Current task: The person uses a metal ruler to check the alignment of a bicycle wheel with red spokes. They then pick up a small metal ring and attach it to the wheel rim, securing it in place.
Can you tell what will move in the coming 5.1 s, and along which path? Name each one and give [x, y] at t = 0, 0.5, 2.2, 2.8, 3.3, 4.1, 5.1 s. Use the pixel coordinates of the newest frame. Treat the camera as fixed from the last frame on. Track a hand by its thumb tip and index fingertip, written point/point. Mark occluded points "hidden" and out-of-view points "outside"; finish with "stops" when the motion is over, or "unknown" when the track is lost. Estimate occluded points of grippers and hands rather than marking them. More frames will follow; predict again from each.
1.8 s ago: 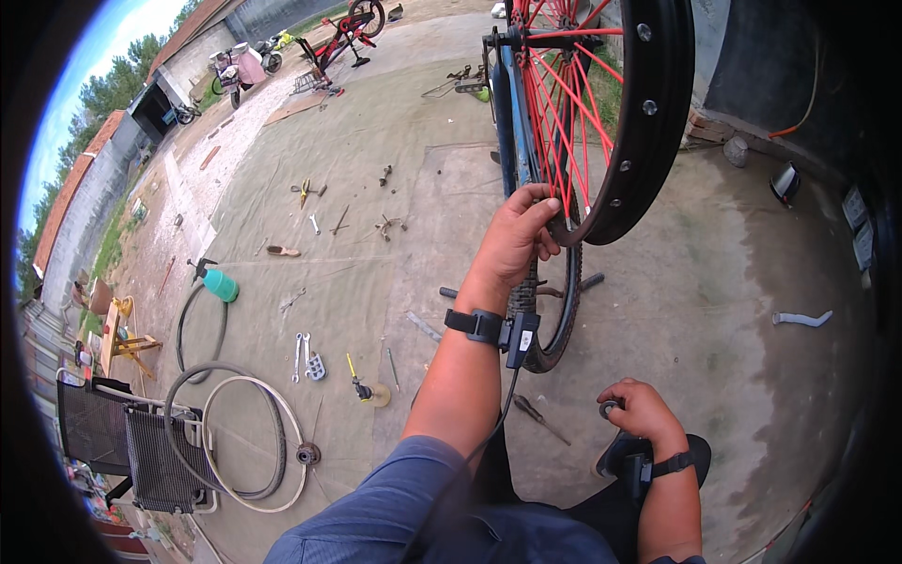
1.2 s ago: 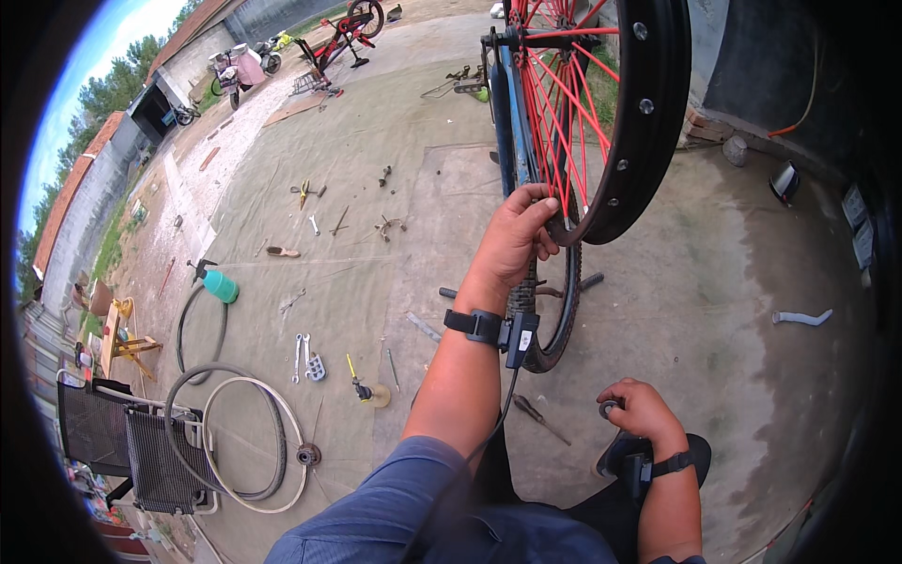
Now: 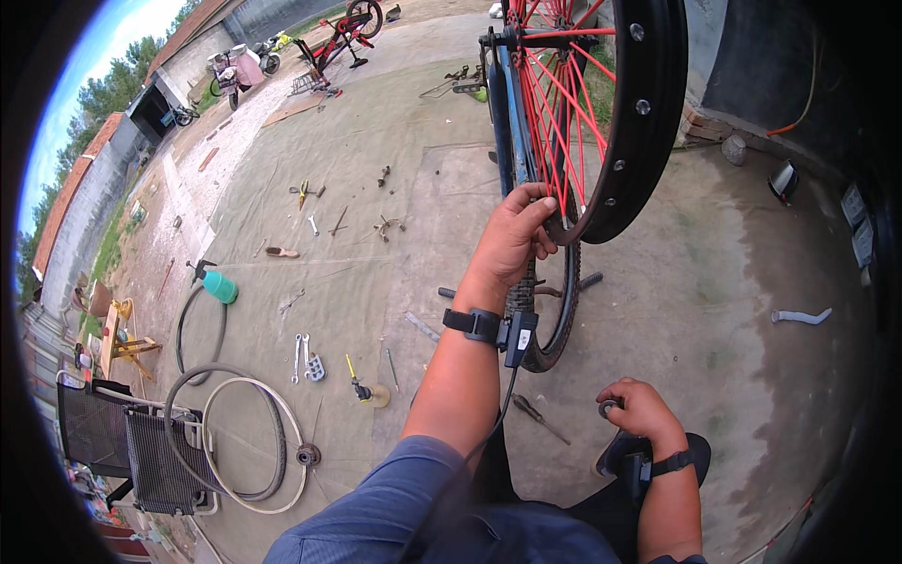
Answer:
round metal spoke wrench ring: [607, 407] [607, 407] [606, 408] [608, 408] [621, 374] [523, 290] [502, 207]
black bicycle wheel with red spokes: [595, 85] [595, 85] [596, 86] [604, 84] [613, 71] [621, 72] [637, 88]
left hand: [548, 198]/[552, 193] [547, 198]/[552, 192] [547, 198]/[552, 192] [553, 199]/[556, 195] [552, 198]/[557, 192] [513, 288]/[518, 282] [504, 221]/[501, 191]
right hand: [610, 411]/[601, 400] [610, 411]/[601, 400] [610, 410]/[601, 400] [609, 410]/[601, 398] [627, 376]/[618, 355] [534, 294]/[534, 274] [569, 199]/[565, 193]

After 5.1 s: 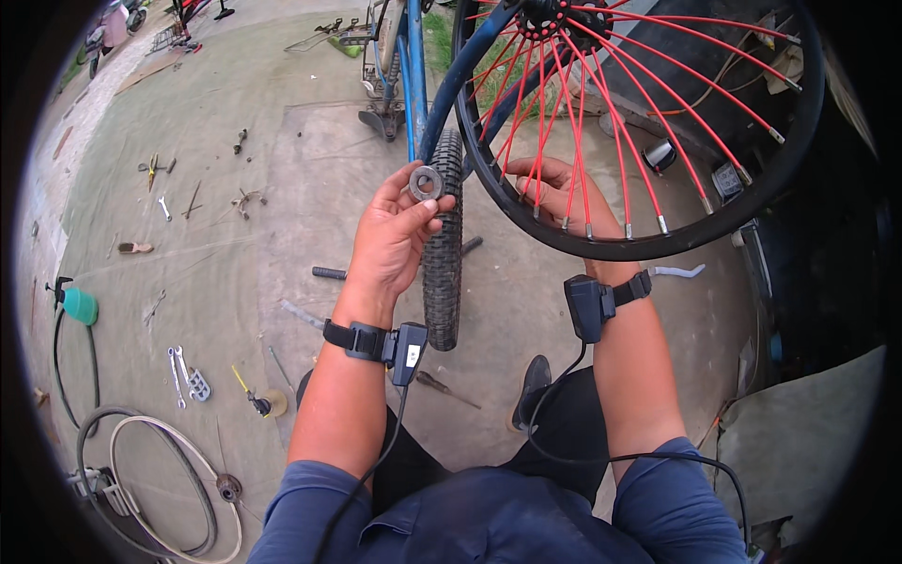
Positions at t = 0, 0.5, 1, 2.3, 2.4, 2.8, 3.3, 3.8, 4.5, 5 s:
round metal spoke wrench ring: [426, 183] [429, 177] [437, 176] [430, 167] [430, 165] [439, 167] [441, 164] [453, 159] [474, 158] [476, 158]
black bicycle wheel with red spokes: [620, 87] [619, 90] [619, 86] [624, 96] [624, 96] [623, 96] [622, 96] [624, 101] [626, 108] [626, 110]
left hand: [432, 200]/[421, 164] [434, 196]/[424, 156] [444, 195]/[428, 157] [436, 174]/[429, 148] [434, 173]/[428, 148] [430, 171]/[432, 146] [433, 173]/[430, 143] [449, 170]/[441, 139] [466, 172]/[465, 136] [469, 172]/[466, 137]
right hand: [522, 183]/[508, 173] [499, 170]/[492, 168] [501, 167]/[492, 168] [503, 173]/[494, 173] stops

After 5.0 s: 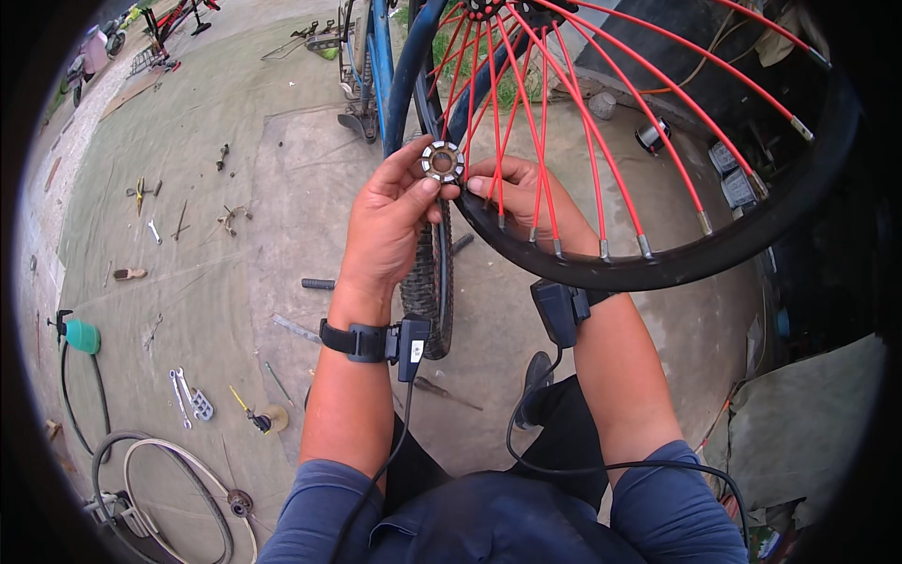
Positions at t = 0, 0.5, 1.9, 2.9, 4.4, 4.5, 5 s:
round metal spoke wrench ring: [443, 162] [452, 161] [471, 173] stops
left hand: [434, 179]/[431, 139] [443, 179]/[438, 140] [453, 185]/[457, 153] [454, 187]/[457, 164] [461, 187]/[461, 172] stops
right hand: [473, 180]/[465, 178] [472, 183]/[463, 171] [480, 190]/[480, 170] [488, 176]/[475, 176] [491, 169]/[467, 177] stops

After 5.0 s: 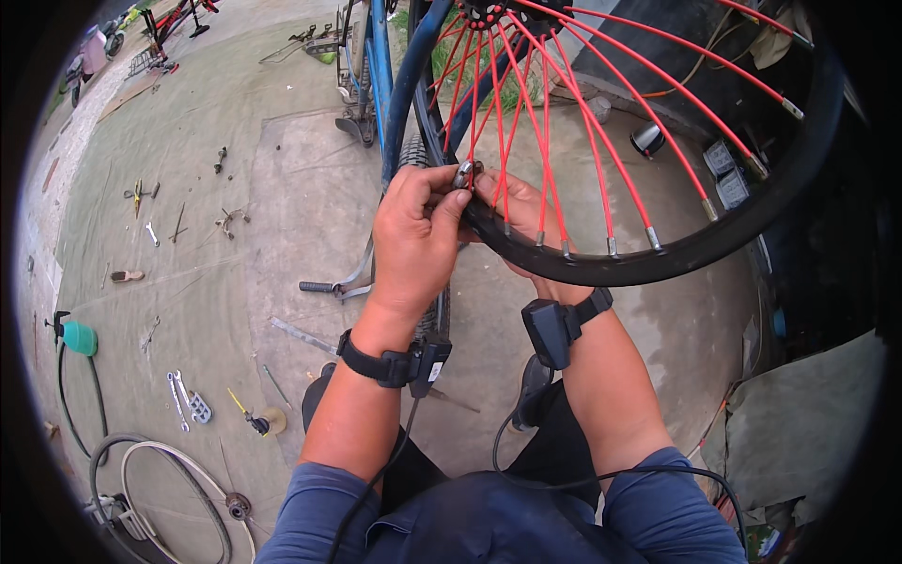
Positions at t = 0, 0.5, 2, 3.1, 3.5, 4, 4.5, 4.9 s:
round metal spoke wrench ring: [467, 176] [465, 177] [474, 184] [478, 185] [483, 184] [488, 182] [483, 183] [479, 182]
left hand: [461, 192]/[460, 177] [460, 189]/[460, 171] [458, 191]/[452, 173] [460, 181]/[462, 170] [472, 186]/[464, 170] [495, 192]/[467, 172] [496, 191]/[469, 174] [487, 188]/[475, 166]
right hand: [487, 168]/[463, 181] [485, 173]/[462, 180] [509, 177]/[470, 181] [509, 190]/[484, 191] [502, 188]/[481, 181] stops

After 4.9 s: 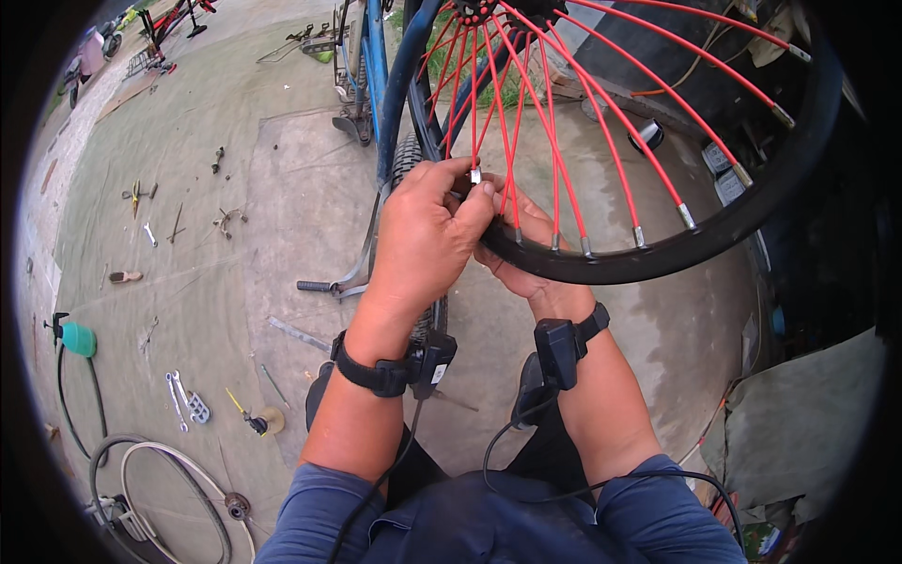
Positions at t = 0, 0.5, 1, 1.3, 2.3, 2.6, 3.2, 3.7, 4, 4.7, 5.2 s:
round metal spoke wrench ring: [474, 180] [475, 188] [477, 191] [478, 194] [479, 194] [476, 192] [484, 188] [477, 185] [473, 186] [476, 186] [406, 154]
left hand: [481, 186]/[469, 165] [461, 182]/[469, 167] [458, 179]/[470, 167] [459, 176]/[465, 169] [490, 200]/[460, 180] [484, 199]/[459, 178] [494, 203]/[470, 178] [482, 200]/[466, 172] [472, 195]/[465, 169] [463, 186]/[464, 165] [397, 163]/[389, 140]
right hand: [497, 184]/[471, 179] [510, 185]/[477, 191] [512, 190]/[482, 201] [512, 198]/[493, 205] [510, 208]/[486, 196] [510, 195]/[486, 201] [508, 196]/[494, 196] [506, 199]/[487, 198] [508, 199]/[488, 195] [509, 195]/[483, 192] [525, 214]/[487, 208]

